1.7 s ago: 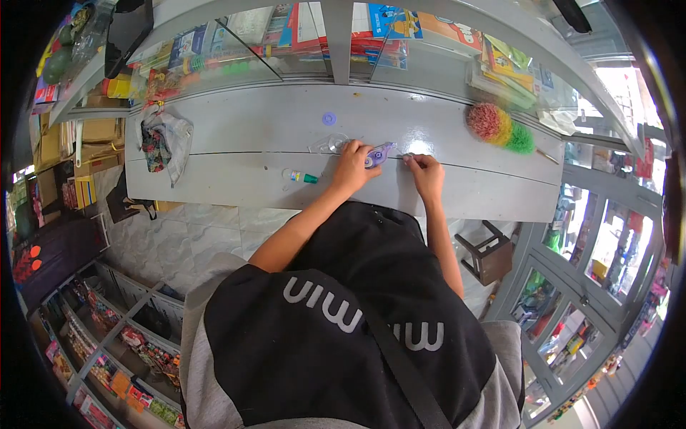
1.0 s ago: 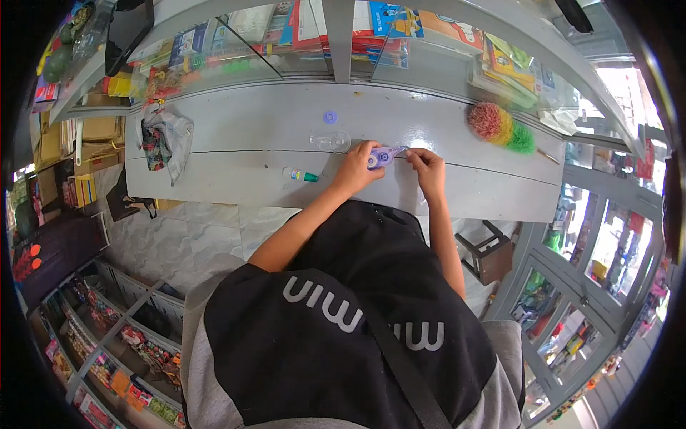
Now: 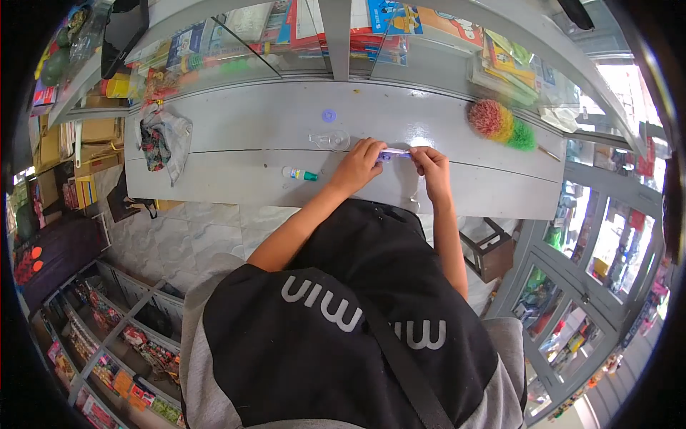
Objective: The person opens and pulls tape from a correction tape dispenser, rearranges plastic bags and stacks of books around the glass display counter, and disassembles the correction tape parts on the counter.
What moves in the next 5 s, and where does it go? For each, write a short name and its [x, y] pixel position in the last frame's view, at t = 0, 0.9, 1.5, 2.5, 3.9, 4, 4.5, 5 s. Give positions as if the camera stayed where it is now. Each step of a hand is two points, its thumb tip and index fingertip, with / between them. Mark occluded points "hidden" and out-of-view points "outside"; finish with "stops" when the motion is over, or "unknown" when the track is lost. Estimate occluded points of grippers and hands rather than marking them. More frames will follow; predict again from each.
purple correction tape dispenser: [390, 154] [386, 160] [385, 163] [382, 169] [380, 170] [379, 170] [379, 170] [377, 164]
thin strip of correction tape: [415, 193] [414, 184] [414, 185] [410, 151] stops
left hand: [380, 164]/[384, 147] [381, 170]/[380, 159] [387, 177]/[384, 162] [378, 147]/[387, 167] [374, 144]/[388, 169] [374, 145]/[388, 169] [372, 143]/[388, 167] [367, 140]/[384, 164]

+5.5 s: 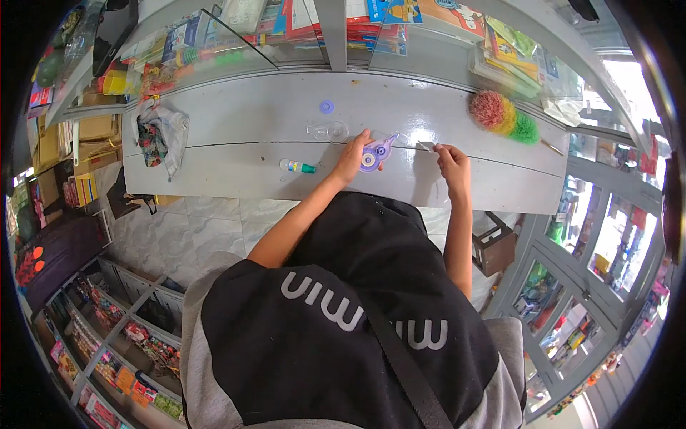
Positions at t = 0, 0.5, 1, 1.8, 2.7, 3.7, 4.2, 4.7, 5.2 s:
purple correction tape dispenser: [375, 154] [379, 157] [380, 159] [392, 154] [384, 149] [397, 156] [388, 158] [388, 155] [400, 158]
thin strip of correction tape: [426, 146] [442, 158] [447, 160] [413, 160] [417, 156] [436, 154] [434, 158] [425, 158] [426, 158]
left hand: [365, 129]/[381, 157] [369, 132]/[385, 156] [374, 135]/[387, 156] [385, 136]/[397, 151] [386, 141]/[390, 150] [403, 165]/[401, 162] [388, 143]/[396, 159] [396, 155]/[397, 160] [404, 167]/[402, 156]
right hand: [439, 148]/[435, 152] [455, 158]/[455, 160] [463, 159]/[466, 158] [408, 158]/[413, 156] [421, 158]/[421, 158] [454, 141]/[449, 139] [464, 145]/[458, 144] [431, 166]/[435, 163] [431, 159]/[431, 162]

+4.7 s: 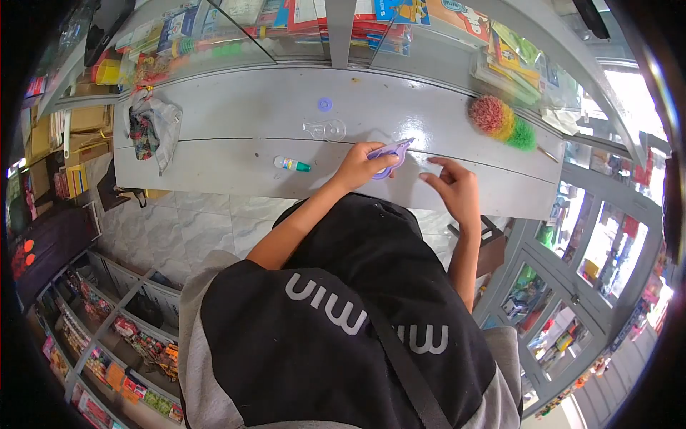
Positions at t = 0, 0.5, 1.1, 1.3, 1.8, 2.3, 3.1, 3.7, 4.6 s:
purple correction tape dispenser: [388, 158] [400, 161] [403, 161] [403, 161] [400, 165] [377, 153] [369, 170] [383, 167] [390, 167]
thin strip of correction tape: [426, 162] [426, 162] [428, 164] [428, 164] [422, 162] [434, 167] [398, 152] [423, 163] [405, 171]
left hand: [396, 158]/[396, 162] [404, 170]/[401, 159] [404, 169]/[402, 158] [404, 169]/[404, 157] [402, 162]/[403, 162] [376, 139]/[385, 149] [365, 147]/[373, 174] [394, 167]/[390, 172] [389, 154]/[391, 152]
right hand: [431, 171]/[435, 167] [432, 164]/[431, 167] [435, 166]/[435, 169] [435, 167]/[434, 170] [463, 166]/[455, 168] [457, 163]/[450, 171] [398, 167]/[397, 152] [433, 166]/[427, 169] [410, 186]/[413, 187]

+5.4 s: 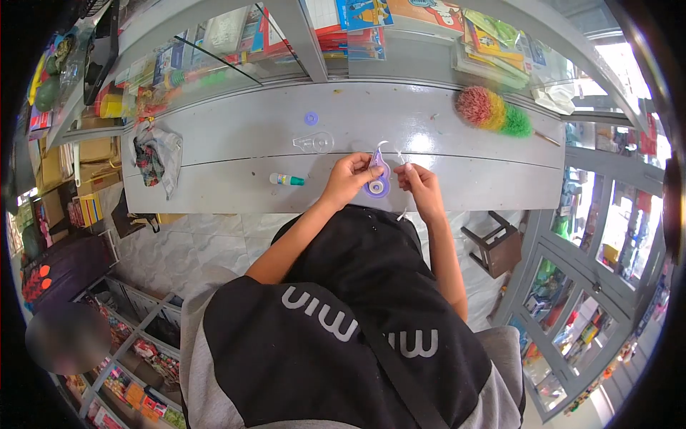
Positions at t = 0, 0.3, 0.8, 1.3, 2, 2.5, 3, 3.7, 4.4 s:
purple correction tape dispenser: [377, 176] [378, 177] [381, 175] [377, 173] [376, 143] [378, 132] stops
thin strip of correction tape: [401, 159] [400, 157] [378, 142] [370, 146] [403, 160] [428, 172] [393, 143] [341, 104] [351, 116]
left hand: [380, 168]/[379, 162] [379, 166]/[376, 162] [379, 167]/[375, 165] [368, 132]/[370, 145] [402, 164]/[401, 161] [407, 171]/[409, 165] [396, 138]/[398, 134] [333, 86]/[333, 84] [315, 95]/[309, 88]
right hand: [408, 163]/[398, 171] [404, 162]/[396, 163] [373, 182]/[376, 172] [369, 182]/[377, 170] [377, 164]/[381, 154] [378, 141]/[381, 132] [380, 142]/[381, 130] [383, 147]/[378, 130] [386, 145]/[378, 130]

